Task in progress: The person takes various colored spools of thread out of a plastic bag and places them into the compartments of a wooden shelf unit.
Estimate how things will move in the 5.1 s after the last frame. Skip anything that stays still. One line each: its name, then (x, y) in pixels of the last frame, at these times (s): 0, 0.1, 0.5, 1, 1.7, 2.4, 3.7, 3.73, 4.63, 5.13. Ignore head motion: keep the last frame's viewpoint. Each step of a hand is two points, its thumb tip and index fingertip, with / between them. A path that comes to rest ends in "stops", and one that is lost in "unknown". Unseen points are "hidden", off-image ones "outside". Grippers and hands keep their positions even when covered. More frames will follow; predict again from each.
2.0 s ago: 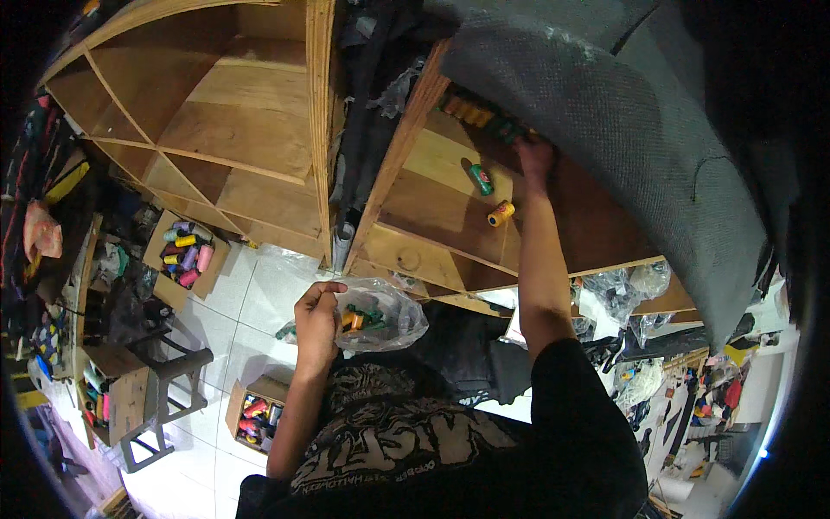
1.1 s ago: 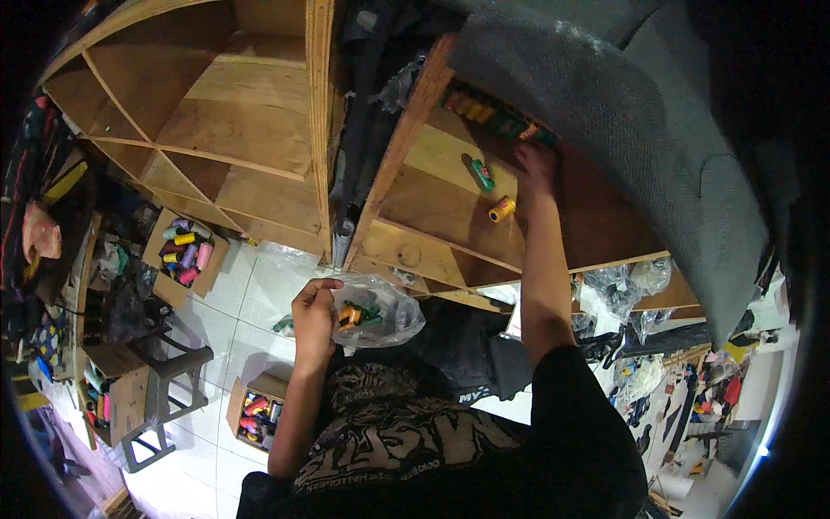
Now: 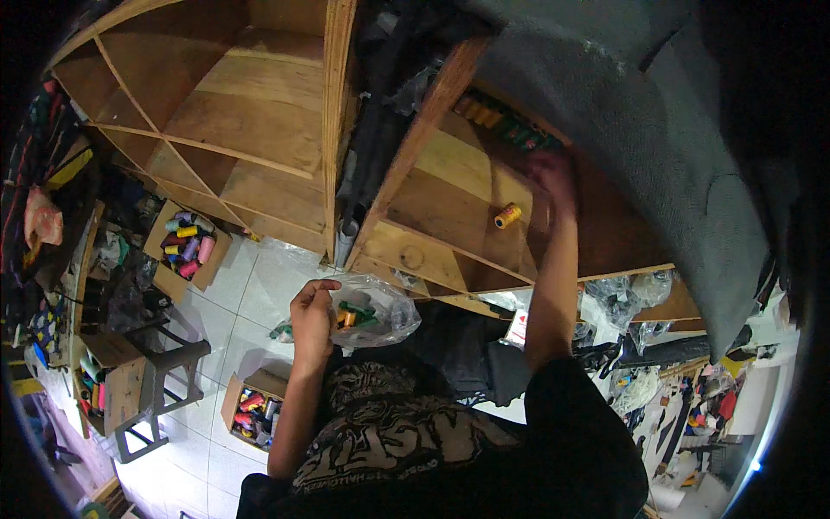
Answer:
clear plastic bag of thread spools: (372, 311) (370, 310) (374, 309) (362, 312) (350, 328) (380, 343) (389, 326) (390, 325) (386, 315) (381, 312)
yellow-orange thread spool: (507, 215) (507, 215) (547, 164) (543, 148) stops
green thread spool: hidden hidden hidden hidden hidden hidden (568, 190) (574, 188) (555, 158) (550, 154)
left hand: (325, 291)/(337, 288) (324, 289)/(337, 286) (330, 287)/(341, 284) (316, 293)/(330, 290) (341, 310)/(356, 302) (369, 311)/(384, 308) (345, 289)/(357, 286) (346, 287)/(357, 285) (339, 286)/(350, 284) (332, 283)/(344, 280)
right hand: (528, 164)/(529, 155) (519, 196)/(514, 183) (558, 165)/(553, 159) (540, 157)/(545, 158) (342, 321)/(343, 304) (359, 336)/(364, 317) (547, 182)/(553, 184) (552, 181)/(555, 183) (542, 148)/(553, 148) (539, 161)/(546, 154)

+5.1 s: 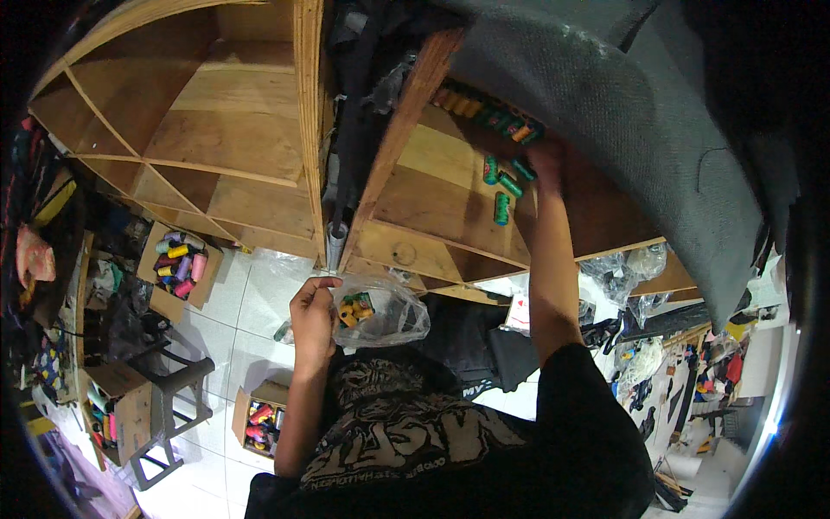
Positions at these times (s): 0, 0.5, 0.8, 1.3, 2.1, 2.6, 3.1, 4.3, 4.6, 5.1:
dark green thread spool: (523, 169) (541, 146) stops
green thread spool: (511, 184) (511, 184) (511, 184) (511, 184) (523, 168) hidden hidden hidden hidden hidden
left hand: (328, 289)/(339, 285) (329, 292)/(340, 289) (326, 294)/(338, 291) (323, 290)/(334, 285) (323, 290)/(334, 284) (318, 290)/(330, 286) (314, 291)/(327, 289) (309, 297)/(319, 292) (305, 297)/(317, 293) (311, 291)/(324, 290)
right hand: (521, 146)/(527, 139) (539, 155)/(542, 150) (535, 143)/(540, 140) (533, 148)/(540, 149) (524, 164)/(531, 159) (423, 89)/(436, 74) (446, 105)/(458, 89) (419, 99)/(434, 82) (414, 100)/(431, 86) (486, 163)/(497, 160)

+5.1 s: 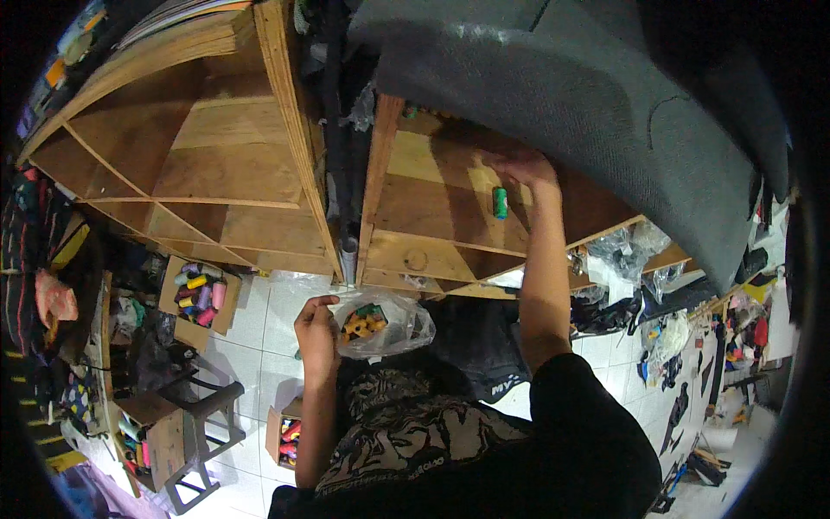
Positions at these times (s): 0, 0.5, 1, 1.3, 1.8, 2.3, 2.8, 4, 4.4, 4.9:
clear plastic bag of thread spools: (383, 324) (386, 323) (371, 326) (363, 323) (366, 329) (378, 342) (383, 345) (385, 345) (392, 346) (403, 331)
left hand: (324, 305)/(336, 303) (329, 304)/(341, 302) (311, 318)/(321, 312) (307, 318)/(317, 313) (335, 323)/(346, 313) (357, 324)/(369, 317) (363, 324)/(378, 318) (369, 324)/(385, 319) (360, 321)/(374, 314) (357, 299)/(370, 292)
right hand: (477, 159)/(488, 155) (472, 133)/(483, 119) (415, 112)/(424, 101) (418, 133)/(419, 129) (346, 347)/(344, 335) (346, 366)/(345, 356) (346, 365)/(346, 357) (352, 368)/(354, 363) (357, 347)/(358, 350) (420, 316)/(401, 321)

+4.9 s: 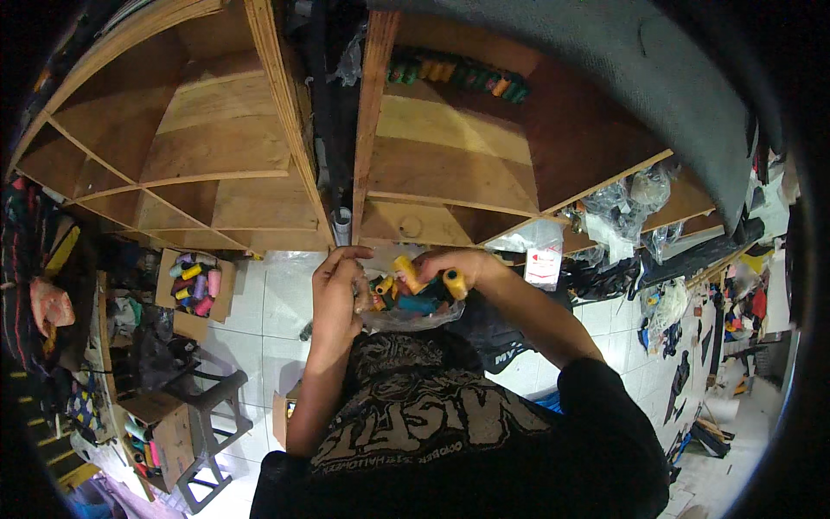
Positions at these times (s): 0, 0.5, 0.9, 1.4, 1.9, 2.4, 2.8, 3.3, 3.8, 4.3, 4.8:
clear plastic bag of thread spools: (405, 293) (410, 272) (408, 267) (406, 271) (388, 272) (380, 272) (378, 278) (374, 272) (380, 279) (371, 272) (380, 275)
yellow thread spool: (407, 271) (468, 99) (454, 108) (450, 76) (435, 77) (421, 78) stops
teal thread spool: (416, 304) (468, 134) (470, 132) (473, 128) (475, 125) (468, 106) hidden hidden hidden hidden hidden
golden yellow thread spool: (455, 284) (488, 142) (478, 164) (478, 164) (478, 164) (478, 164) (478, 164) (478, 164) (478, 164) (478, 164) hidden
left hand: (355, 263)/(368, 255) (353, 245)/(362, 235) (349, 247)/(358, 239) (348, 246)/(360, 240) (327, 256)/(336, 250) (316, 255)/(326, 252) stops
right hand: (422, 278)/(402, 286) (462, 119)/(469, 108) (449, 123)/(460, 103) (451, 88)/(465, 69) (417, 77)/(432, 57) (461, 105)/(466, 97) (431, 79)/(443, 64) (465, 129)/(471, 129) (449, 85)/(458, 74) (457, 100)/(463, 93) (500, 132)/(505, 125)

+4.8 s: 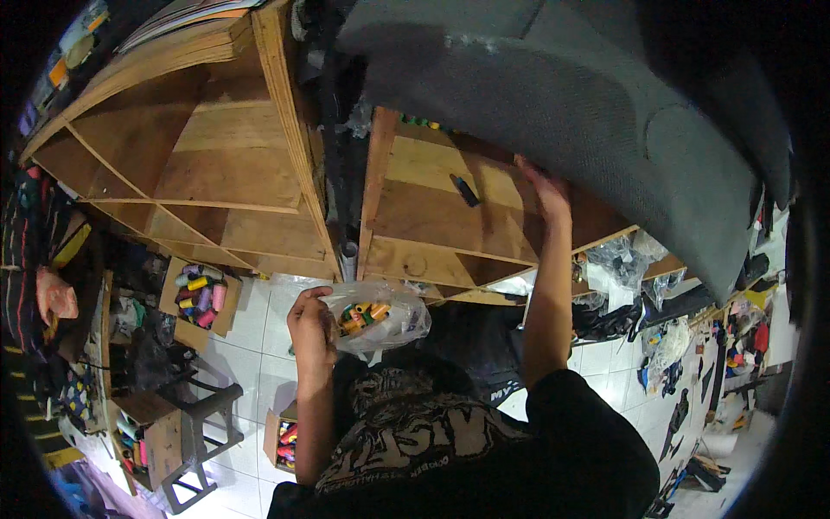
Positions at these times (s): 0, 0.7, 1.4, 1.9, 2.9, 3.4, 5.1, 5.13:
clear plastic bag of thread spools: (377, 317) (369, 319) (370, 317) (369, 315) (363, 325) (362, 338) (369, 341) (372, 340)
black thread spool with blue tip: (466, 191) (466, 191) (466, 191) (466, 191) (467, 150) (439, 165) hidden hidden
left hand: (316, 298)/(327, 293) (309, 304)/(319, 301) (306, 303)/(320, 299) (311, 304)/(322, 299) (323, 283)/(323, 270) (329, 281)/(328, 269) (331, 320)/(335, 303) (336, 321)/(341, 305)
right hand: (505, 176)/(511, 168) (463, 132)/(475, 126) (475, 143)/(486, 138) (473, 144)/(480, 140) (482, 156)/(466, 147) (466, 166)/(444, 158) (348, 354)/(346, 340) (343, 354)/(342, 339)

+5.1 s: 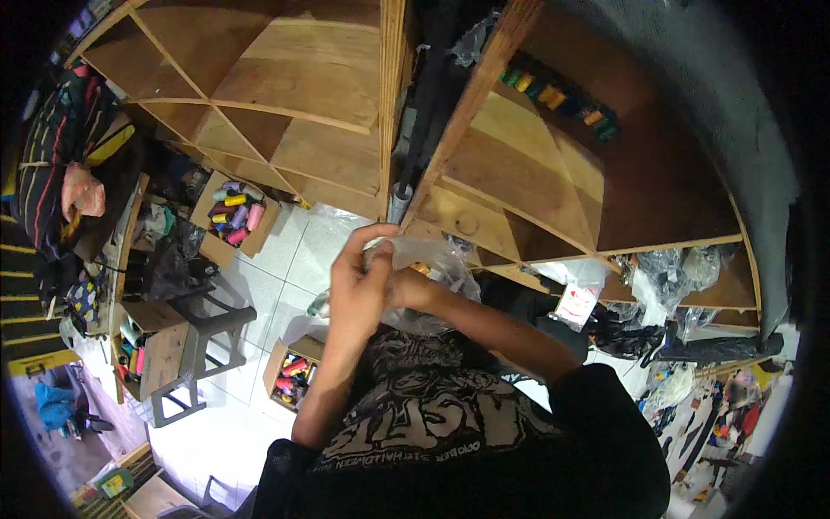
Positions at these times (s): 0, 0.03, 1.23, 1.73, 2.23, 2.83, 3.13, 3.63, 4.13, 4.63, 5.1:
clear plastic bag of thread spools: (421, 280) (425, 280) (450, 300) (455, 282) (442, 257) (423, 256) (426, 258) (416, 256) (417, 257) (418, 261) (411, 260)
green thread spool: hidden hidden hidden (487, 262) (552, 153) (596, 145) hidden hidden hidden hidden hidden
green thread spool: hidden hidden hidden (451, 278) (545, 130) (525, 140) stops
yellow-orange thread spool: hidden hidden hidden (461, 293) (508, 220) (544, 157) stops
yellow thread spool with red label: hidden hidden hidden (486, 295) (526, 224) (555, 163) (555, 163) (555, 163) (555, 166) hidden hidden
left hand: (387, 248)/(395, 232) (392, 250)/(401, 234) (443, 278)/(454, 264) (425, 238)/(434, 228) (401, 211)/(406, 201) (374, 219)/(381, 210) (375, 220)/(381, 211) (365, 221)/(368, 213) (366, 221)/(371, 215) (367, 227)/(372, 219) (361, 229)/(365, 221)
right hand: (383, 294)/(384, 280) (377, 293)/(379, 278) (405, 300)/(410, 287) (471, 283)/(465, 270) (543, 156)/(549, 139) (571, 140)/(580, 142) (583, 118)/(597, 119) (575, 114)/(588, 115) (563, 157)/(570, 153) (586, 118)/(597, 120) (580, 124)/(586, 126)

